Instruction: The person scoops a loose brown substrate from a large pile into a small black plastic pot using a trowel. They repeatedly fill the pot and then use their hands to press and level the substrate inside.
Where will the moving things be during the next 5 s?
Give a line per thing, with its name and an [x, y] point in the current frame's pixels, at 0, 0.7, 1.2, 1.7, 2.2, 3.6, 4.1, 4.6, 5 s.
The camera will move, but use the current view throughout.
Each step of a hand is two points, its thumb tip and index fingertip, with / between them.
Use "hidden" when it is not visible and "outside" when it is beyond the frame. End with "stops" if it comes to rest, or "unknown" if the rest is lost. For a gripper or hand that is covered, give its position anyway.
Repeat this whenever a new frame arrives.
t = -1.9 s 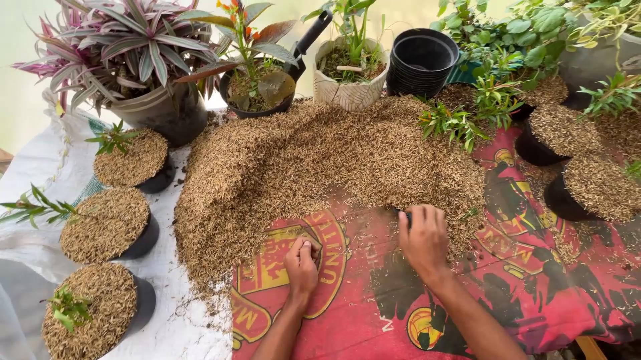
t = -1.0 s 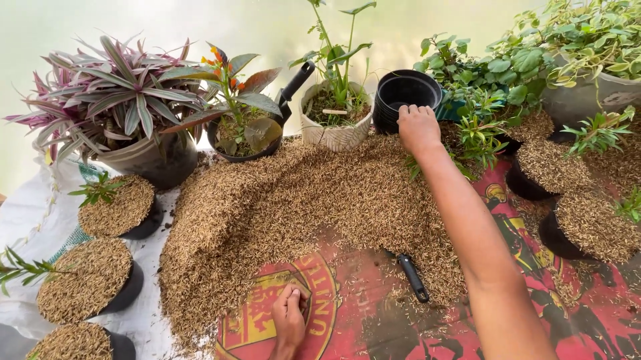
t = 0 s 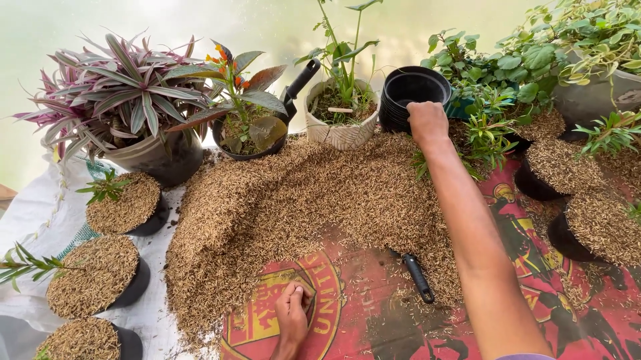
small black plastic pot: [416, 91] [436, 68] [335, 240] [333, 216] [328, 220] stops
black garden trowel: [410, 261] [410, 261] [410, 261] [410, 261] [403, 262] [417, 259] [408, 240] [367, 219] [350, 223]
left hand: [300, 290]/[311, 297] [302, 288]/[312, 296] [295, 281]/[307, 291] [295, 283]/[308, 291] [304, 283]/[310, 289] [317, 255]/[318, 250] [323, 254]/[321, 250] stops
right hand: [413, 116]/[414, 119] [423, 104]/[415, 101] [364, 273]/[353, 270] [344, 242]/[349, 246] [398, 266]/[412, 248] [425, 273]/[431, 264] [418, 252]/[423, 240] [375, 228]/[374, 216] [356, 231]/[358, 223]

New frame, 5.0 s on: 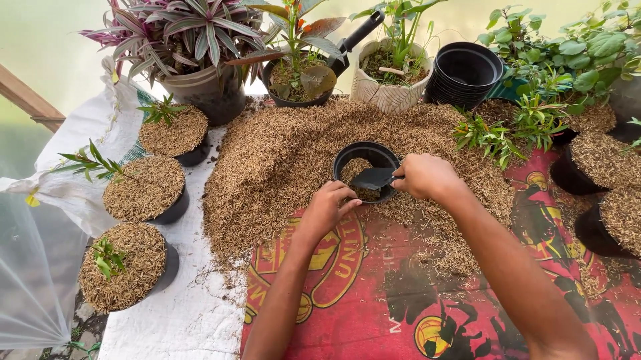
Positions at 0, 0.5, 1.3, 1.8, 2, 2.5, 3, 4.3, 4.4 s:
right hand: [392, 187]/[393, 181] [401, 183]/[405, 179] [400, 188]/[406, 183] [397, 189]/[400, 187] [398, 189]/[399, 184] [389, 190]/[388, 183] [383, 196]/[381, 187] [402, 188]/[407, 187] [400, 186]/[404, 185]

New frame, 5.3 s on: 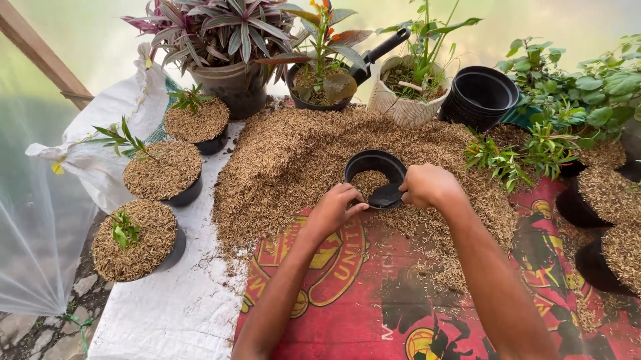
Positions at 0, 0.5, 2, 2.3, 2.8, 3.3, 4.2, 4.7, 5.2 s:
black garden trowel: [398, 191] [389, 190] [385, 189] [388, 190] [397, 185] [448, 226] [447, 240] [431, 208] [432, 255]
right hand: [403, 199]/[405, 195] [392, 197]/[400, 191] [395, 196]/[397, 199] [392, 201]/[392, 196] [401, 198]/[400, 190] [461, 243]/[457, 232] [452, 259]/[461, 248] [434, 232]/[440, 218] [438, 271]/[442, 259]

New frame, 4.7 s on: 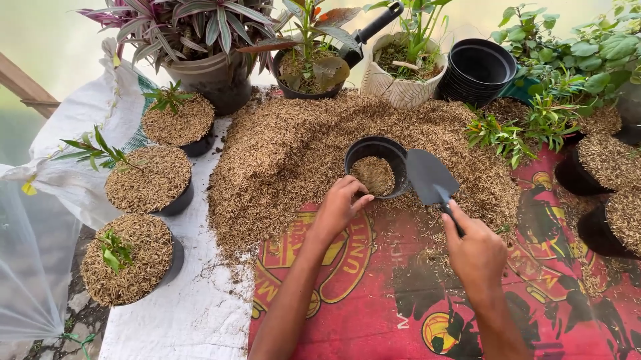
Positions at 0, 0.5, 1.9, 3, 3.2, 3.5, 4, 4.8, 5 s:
black garden trowel: [441, 195] [442, 240] [406, 177] [407, 175] [405, 180] [399, 180] [412, 176] [400, 180] [406, 180]
right hand: [446, 220]/[451, 204] [450, 256]/[452, 244] [412, 188]/[413, 182] [415, 184]/[414, 179] [414, 190]/[414, 182] [402, 191]/[402, 184] [414, 183]/[420, 178] [404, 182]/[412, 184] [411, 178]/[424, 178]

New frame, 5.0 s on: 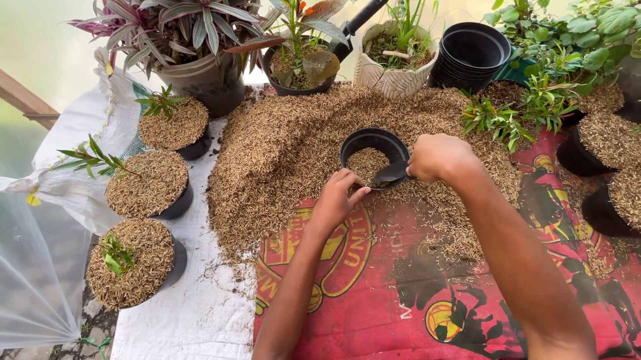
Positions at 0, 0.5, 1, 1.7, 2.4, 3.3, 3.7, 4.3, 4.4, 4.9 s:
black garden trowel: [402, 171] [394, 174] [395, 166] [451, 220] [447, 211] [459, 243] [452, 224] [451, 195] [438, 188] [410, 176]
right hand: [406, 168]/[420, 168] [395, 177]/[405, 175] [398, 172]/[398, 167] [464, 234]/[461, 221] [454, 228]/[456, 216] [473, 257]/[468, 243] [457, 235]/[460, 226] [464, 214]/[465, 200] [450, 204]/[449, 189] [417, 184]/[415, 177]

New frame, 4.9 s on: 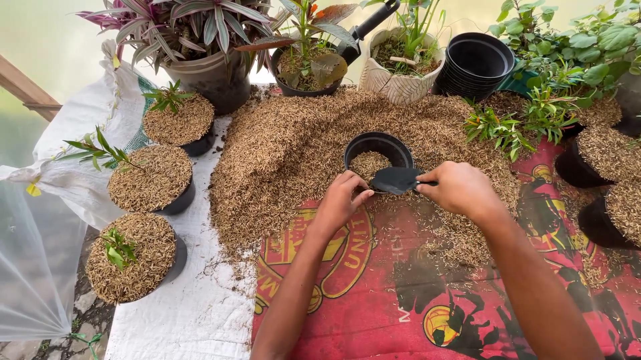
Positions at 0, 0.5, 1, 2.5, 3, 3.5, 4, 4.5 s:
black garden trowel: [413, 181] [407, 173] [401, 180] [409, 182] [402, 177] [391, 173] [404, 176] [411, 176]
right hand: [420, 189]/[418, 182] [414, 182]/[412, 173] [406, 191]/[404, 183] [412, 179]/[420, 179] [407, 183]/[409, 178] [393, 185]/[392, 178] [411, 184]/[410, 178] [411, 185]/[413, 181]

